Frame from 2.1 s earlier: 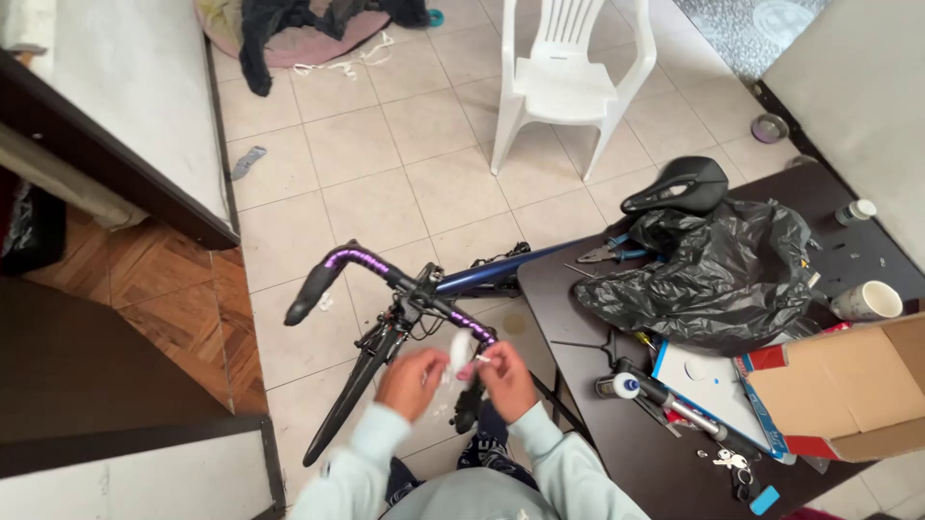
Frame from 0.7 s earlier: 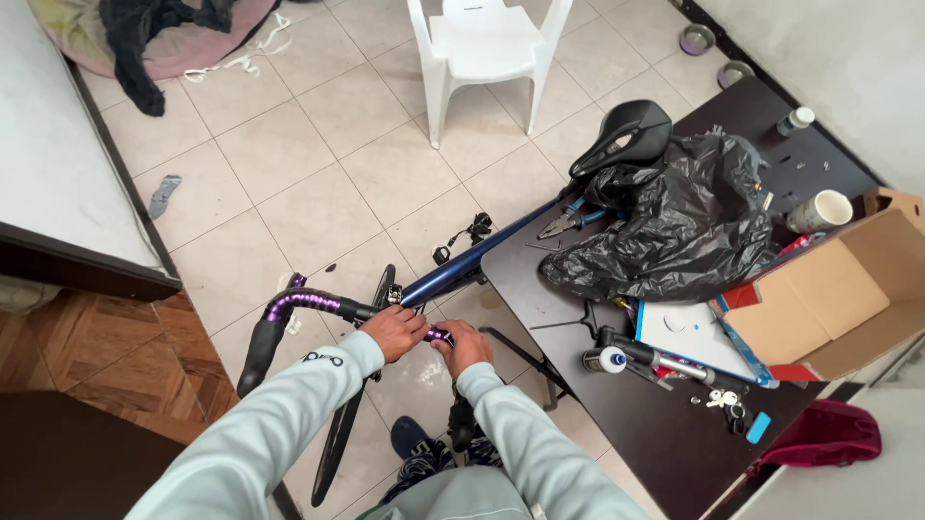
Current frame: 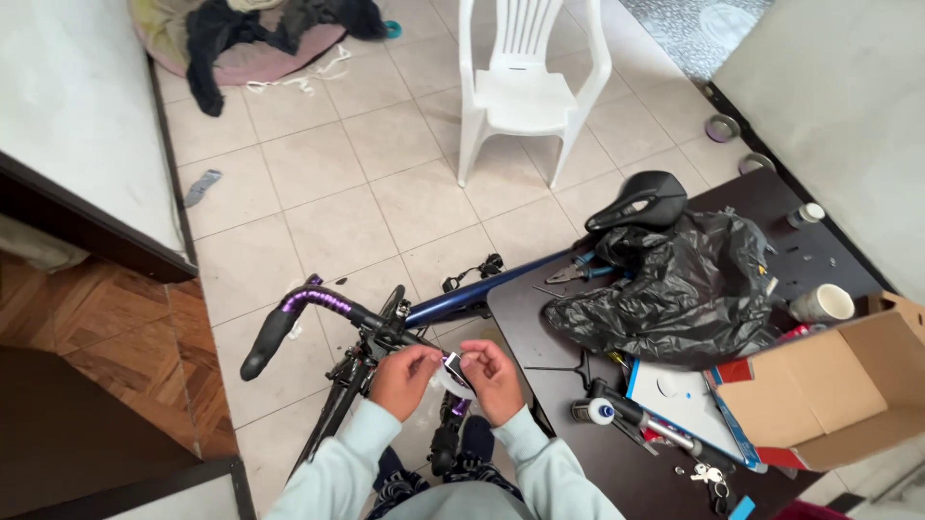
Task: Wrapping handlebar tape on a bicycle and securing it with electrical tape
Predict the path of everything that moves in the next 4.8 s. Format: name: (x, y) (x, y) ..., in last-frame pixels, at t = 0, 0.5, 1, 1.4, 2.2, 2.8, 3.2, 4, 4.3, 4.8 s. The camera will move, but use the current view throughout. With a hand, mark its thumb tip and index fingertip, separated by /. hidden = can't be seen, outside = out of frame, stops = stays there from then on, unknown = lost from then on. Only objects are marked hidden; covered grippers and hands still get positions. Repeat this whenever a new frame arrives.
black adhesive tape strip: (455, 370) (442, 365) (434, 369) (438, 369) (477, 356) (559, 361) (604, 371) (662, 401) (719, 424) (661, 402)
white backing paper strip: (457, 386) (427, 360) (422, 356) (426, 356) (453, 368) (478, 364) (475, 350) (495, 348) (465, 336) (556, 333)
left hand: (439, 356)/(446, 354) (426, 368)/(430, 369) (419, 367)/(423, 363) (427, 366)/(430, 367) (446, 376)/(449, 376) (456, 367)/(462, 371) (433, 343)/(440, 346) (438, 326)/(441, 334) (452, 319)/(453, 324) (561, 321)/(566, 304)
right hand: (462, 360)/(462, 343) (434, 363)/(443, 361) (420, 376)/(424, 365) (429, 371)/(427, 366) (494, 352)/(486, 356) (598, 367)/(595, 361) (671, 388)/(666, 390) (750, 438)/(748, 441) (776, 456)/(769, 459) (723, 427)/(716, 420)

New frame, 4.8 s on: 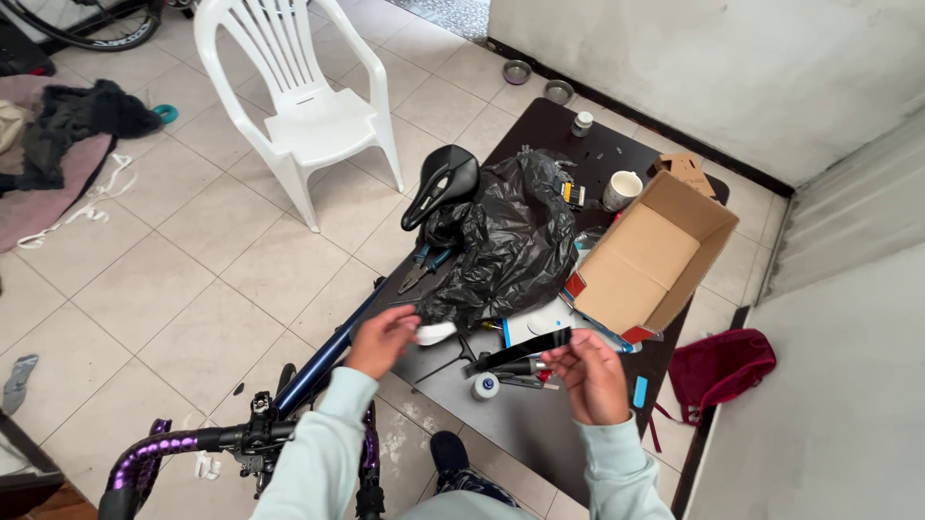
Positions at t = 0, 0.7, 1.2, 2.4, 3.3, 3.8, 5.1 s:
black adhesive tape strip: (523, 350) (398, 398) (357, 425) (324, 499) (324, 463) (321, 452) (320, 438)
white backing paper strip: (434, 332) (418, 315) stops
left hand: (413, 328)/(413, 309) (410, 401)/(395, 375) (366, 445)/(338, 419) outside/(343, 487) (325, 442)/(324, 441) (316, 427)/(317, 426) (314, 432)/(319, 432)
right hand: (576, 341)/(569, 339) (422, 374)/(414, 364) (374, 420)/(356, 416) (326, 393)/(321, 394) (315, 425)/(314, 427) (321, 415)/(316, 417) (323, 430)/(317, 428)

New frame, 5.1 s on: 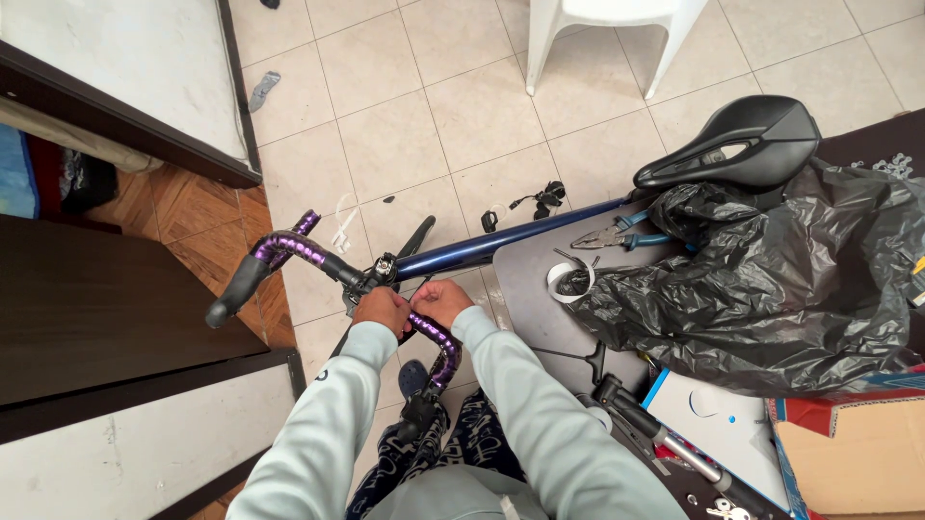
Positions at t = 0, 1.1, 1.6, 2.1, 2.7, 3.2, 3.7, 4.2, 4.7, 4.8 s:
black adhesive tape strip: (406, 315) (408, 310) (409, 313) (414, 309) (421, 303) (427, 303) (431, 304) (422, 299) (421, 290) (421, 288)
left hand: (403, 310)/(407, 312) (405, 313)/(404, 322) (404, 325)/(403, 324) (411, 320)/(411, 316) (423, 312)/(425, 311) (433, 310)/(434, 308) (431, 312)/(435, 311) (417, 320)/(413, 309) (413, 308)/(404, 304) (411, 312)/(401, 305)
right hand: (413, 308)/(411, 301) (423, 305)/(421, 299) (421, 306)/(423, 300) (424, 301)/(426, 294) (427, 299)/(425, 292) (420, 299)/(416, 306) (433, 301)/(427, 293) stops

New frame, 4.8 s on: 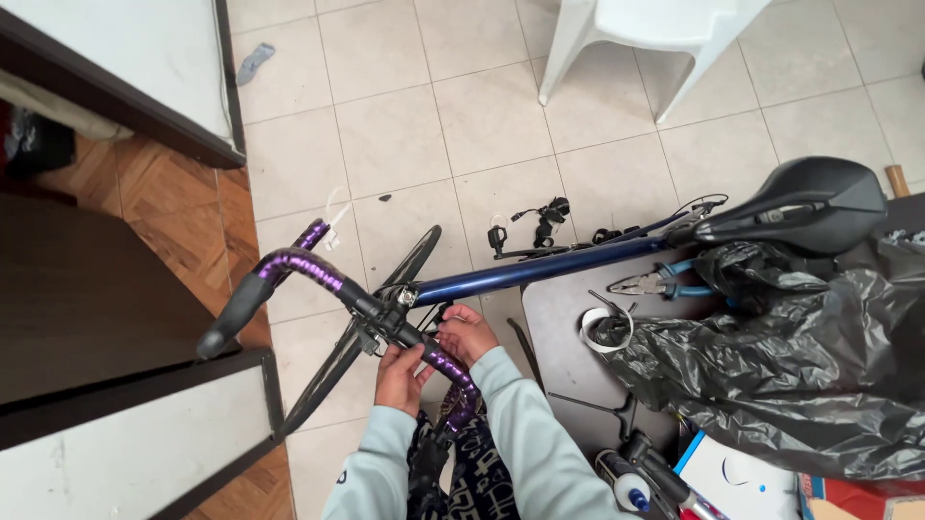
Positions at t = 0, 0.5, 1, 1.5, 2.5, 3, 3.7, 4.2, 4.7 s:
black adhesive tape strip: (435, 316) (441, 314) (450, 303) (450, 300) (431, 314) (428, 312) (406, 355) stops
left hand: (426, 345)/(415, 336) (422, 344)/(411, 338) (424, 343)/(414, 337) (424, 346)/(421, 343) (421, 320)/(437, 301) (423, 311)/(440, 317) (405, 343)/(408, 353) (407, 350)/(410, 357) (411, 351)/(413, 356)
right hand: (438, 328)/(443, 317) (436, 331)/(447, 322) (442, 325)/(448, 317) (443, 320)/(452, 312) (438, 325)/(454, 329) (434, 330)/(446, 313) (418, 357)/(423, 321) (420, 356)/(427, 323) (423, 339)/(419, 320)

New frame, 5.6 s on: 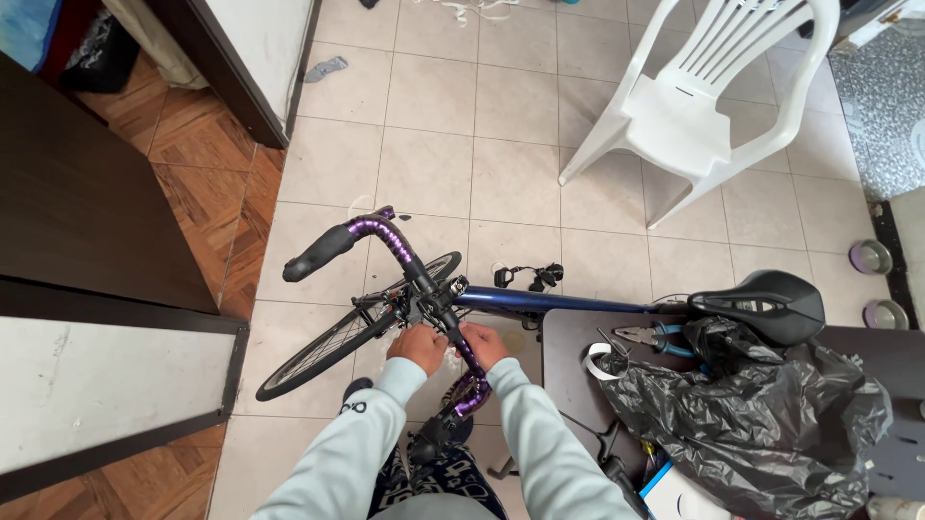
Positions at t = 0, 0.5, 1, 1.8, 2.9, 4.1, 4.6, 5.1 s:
left hand: (444, 340)/(441, 353) (439, 340)/(439, 349) (441, 337)/(443, 348) (450, 341)/(452, 350) (452, 348)/(455, 354) (454, 353)/(452, 364) (436, 357)/(438, 365) (441, 351)/(441, 360)
right hand: (458, 324)/(451, 335) (455, 332)/(449, 332) (449, 344)/(456, 340) (480, 317)/(464, 336) (464, 322)/(459, 338) (484, 319)/(464, 331) (484, 322)/(465, 334) (461, 326)/(447, 330)

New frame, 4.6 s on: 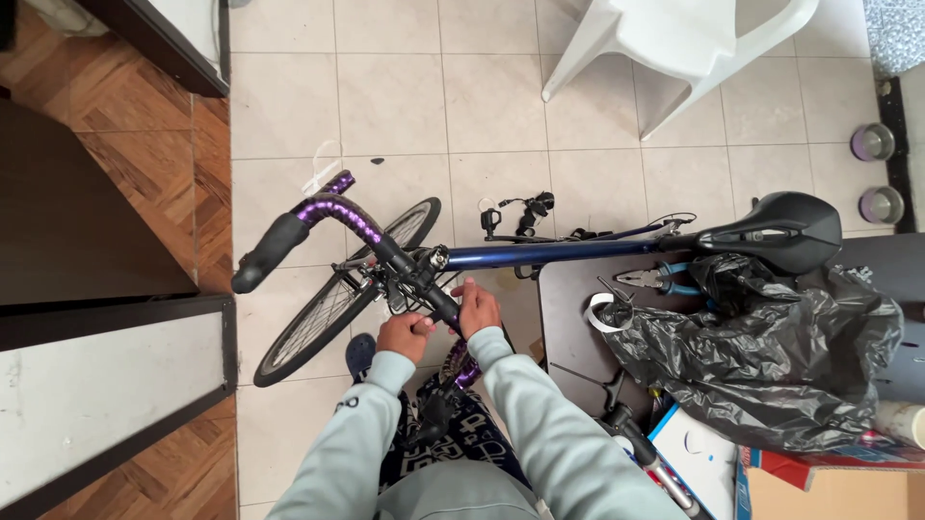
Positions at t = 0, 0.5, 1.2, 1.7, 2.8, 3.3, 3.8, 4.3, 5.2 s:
left hand: (428, 321)/(432, 328) (432, 313)/(434, 322) (434, 307)/(439, 317) (430, 321)/(429, 296) (435, 318)/(426, 308) (438, 312)/(429, 302) (447, 305)/(439, 283) (420, 323)/(421, 305) (455, 306)/(453, 282)
right hand: (474, 279)/(456, 293) (449, 292)/(435, 295) (441, 294)/(439, 295) (454, 300)/(453, 291) (445, 302)/(451, 292) (453, 301)/(460, 294) (487, 296)/(480, 290) (451, 295)/(447, 292) (479, 305)/(480, 301)

